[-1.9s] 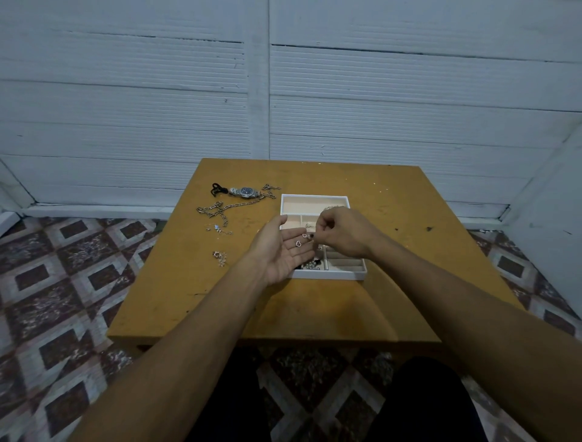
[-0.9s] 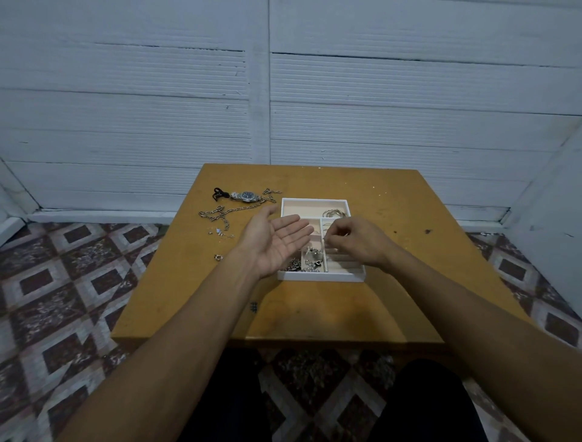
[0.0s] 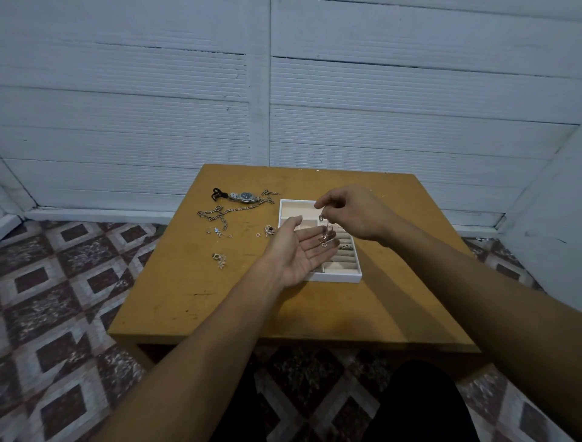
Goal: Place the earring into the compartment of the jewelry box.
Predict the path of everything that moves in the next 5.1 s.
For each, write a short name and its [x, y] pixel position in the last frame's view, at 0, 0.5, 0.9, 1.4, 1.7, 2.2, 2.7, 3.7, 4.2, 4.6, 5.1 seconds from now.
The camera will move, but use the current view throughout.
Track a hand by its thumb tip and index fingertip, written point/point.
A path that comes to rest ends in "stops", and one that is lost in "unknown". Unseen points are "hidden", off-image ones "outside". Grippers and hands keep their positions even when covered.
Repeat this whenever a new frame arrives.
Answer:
silver heart-charm earring: [325, 233] [311, 239] [309, 246] [312, 247] [314, 248] [309, 247] [304, 247] [304, 247] [304, 247] [304, 247] hidden
gold ring-charm earring: [219, 260] [219, 260] [219, 260] [219, 260] [219, 260] [219, 260] [219, 260] [228, 260] [262, 234] [281, 232] [303, 237]
left hand: [306, 219]/[329, 233] [296, 216]/[312, 232] [293, 214]/[305, 233] [299, 213]/[310, 231] [298, 212]/[309, 228] [252, 225]/[260, 233] [200, 253]/[203, 247] [213, 262]/[217, 254] [238, 229]/[250, 230] [254, 216]/[276, 221] [277, 223]/[304, 234]
right hand: [325, 209]/[314, 207] [315, 231]/[307, 232] [312, 238]/[305, 237] [319, 242]/[310, 241] [320, 239]/[311, 238] [296, 235]/[288, 234] [239, 255]/[236, 250] [232, 247]/[232, 246] [272, 228]/[263, 227] [282, 223]/[273, 219] [305, 218]/[290, 211]

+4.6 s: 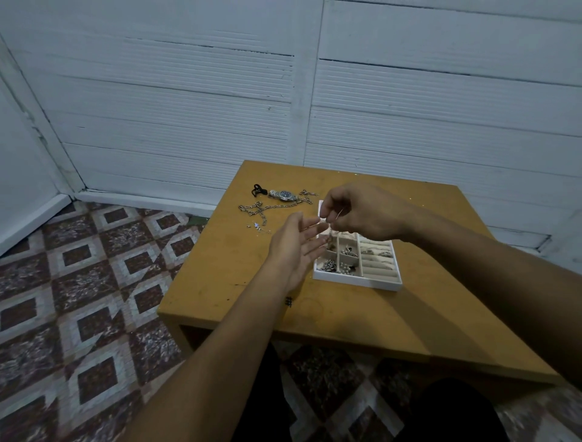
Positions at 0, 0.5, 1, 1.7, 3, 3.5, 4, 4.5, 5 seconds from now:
gold ring-charm earring: [329, 232] [348, 239] [346, 241] [344, 242] [331, 247] stops
left hand: [301, 215]/[320, 221] [322, 223]/[347, 236] [327, 229]/[349, 241] [339, 234]/[345, 236] [321, 241]/[325, 231] [265, 246]/[267, 233] [282, 247]/[283, 233] [284, 259]/[284, 247] [278, 237]/[280, 225]
right hand: [331, 223]/[322, 218] [352, 220]/[338, 212] [347, 237]/[337, 229] [353, 247]/[349, 240] [350, 246]/[345, 239] [306, 227]/[307, 223] [308, 229]/[306, 226] [311, 232]/[311, 221] [298, 219]/[296, 222]

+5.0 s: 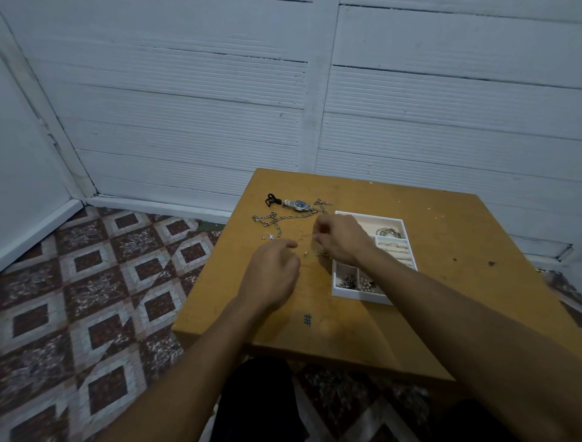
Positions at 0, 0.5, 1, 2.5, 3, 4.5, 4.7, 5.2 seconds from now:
dangling earring with dark charm: [315, 248] [332, 228] [355, 238] [368, 255] [373, 260] [372, 264] [373, 261] [368, 255]
left hand: [296, 252]/[297, 238] [303, 224]/[318, 228] [318, 226]/[341, 237] [361, 256]/[367, 256] [369, 264]/[375, 266] [357, 234]/[381, 252] [359, 232]/[381, 252] [357, 225]/[373, 242]
right hand: [315, 232]/[313, 236] [332, 214]/[328, 219] [346, 212]/[339, 215] [370, 232]/[364, 234] [380, 254]/[374, 250] [382, 236]/[376, 242] [383, 235]/[379, 239] [380, 244]/[374, 243]

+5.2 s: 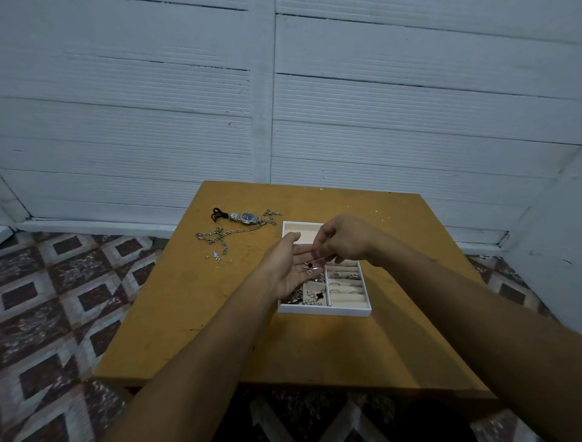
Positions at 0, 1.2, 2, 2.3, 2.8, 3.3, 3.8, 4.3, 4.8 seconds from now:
dangling earring with dark charm: [312, 267] [315, 276] [312, 278] stops
small metallic cluster earring: hidden hidden hidden [271, 267] [271, 267] [271, 267] [269, 262] [266, 258] [276, 241]
left hand: [300, 236]/[318, 252] [306, 248]/[312, 248] [274, 266]/[282, 263] [260, 268]/[267, 262] [235, 270]/[241, 260] [249, 268]/[255, 258] [241, 270]/[246, 257] [250, 283]/[249, 271] [254, 260]/[260, 252]
right hand: [321, 255]/[316, 254] [335, 269]/[323, 270] [316, 277]/[316, 280] [317, 269]/[316, 275] [314, 272]/[312, 272] [294, 258]/[289, 259] [267, 262]/[273, 258] [272, 242]/[272, 247] [278, 225]/[277, 236]

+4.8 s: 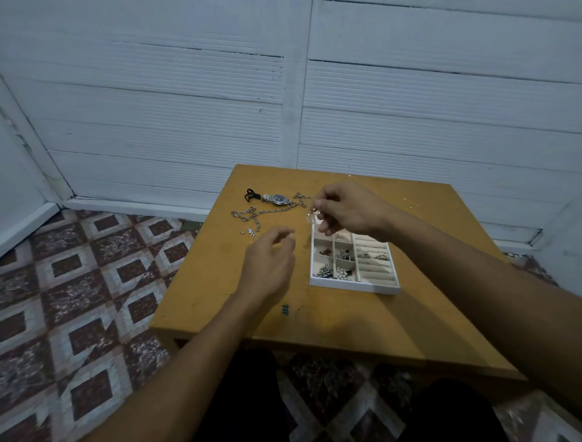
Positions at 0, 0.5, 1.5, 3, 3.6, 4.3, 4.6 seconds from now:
small metallic cluster earring: [314, 216] [332, 242] [318, 250] [340, 246] [346, 251] stops
left hand: [292, 233]/[296, 228] [308, 221]/[331, 228] [299, 227]/[323, 238] [331, 218]/[343, 231] [339, 217]/[353, 227] [326, 214]/[334, 219] [282, 213]/[291, 221]
right hand: [316, 201]/[314, 212] [329, 224]/[330, 226] [315, 236]/[311, 236] [350, 243]/[348, 244] [356, 246]/[351, 247] [355, 245]/[350, 245] [332, 242]/[327, 241]

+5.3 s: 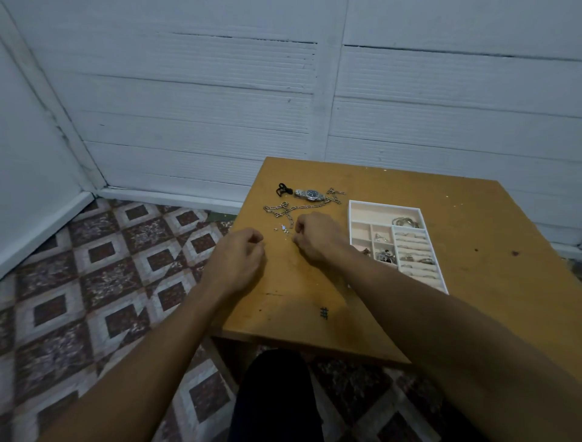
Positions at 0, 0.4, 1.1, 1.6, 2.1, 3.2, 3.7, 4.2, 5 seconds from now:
thin chain with blue charm: [285, 229] [285, 229] [303, 247] [319, 249] [341, 243] [350, 267] [352, 264] [347, 254] [354, 247]
left hand: [261, 238]/[260, 230] [266, 252]/[267, 245] [282, 243]/[285, 231] [288, 211]/[316, 226] [311, 230]/[353, 253] [322, 227]/[358, 238] [330, 225]/[366, 239] [335, 218]/[358, 232] [349, 207]/[364, 221]
right hand: [293, 233]/[297, 234] [297, 234]/[300, 229] [318, 240]/[310, 242] [322, 226]/[316, 228] [338, 204]/[330, 205] [363, 252]/[352, 254] [359, 233]/[346, 228] [380, 235]/[369, 234] [387, 240]/[377, 239]

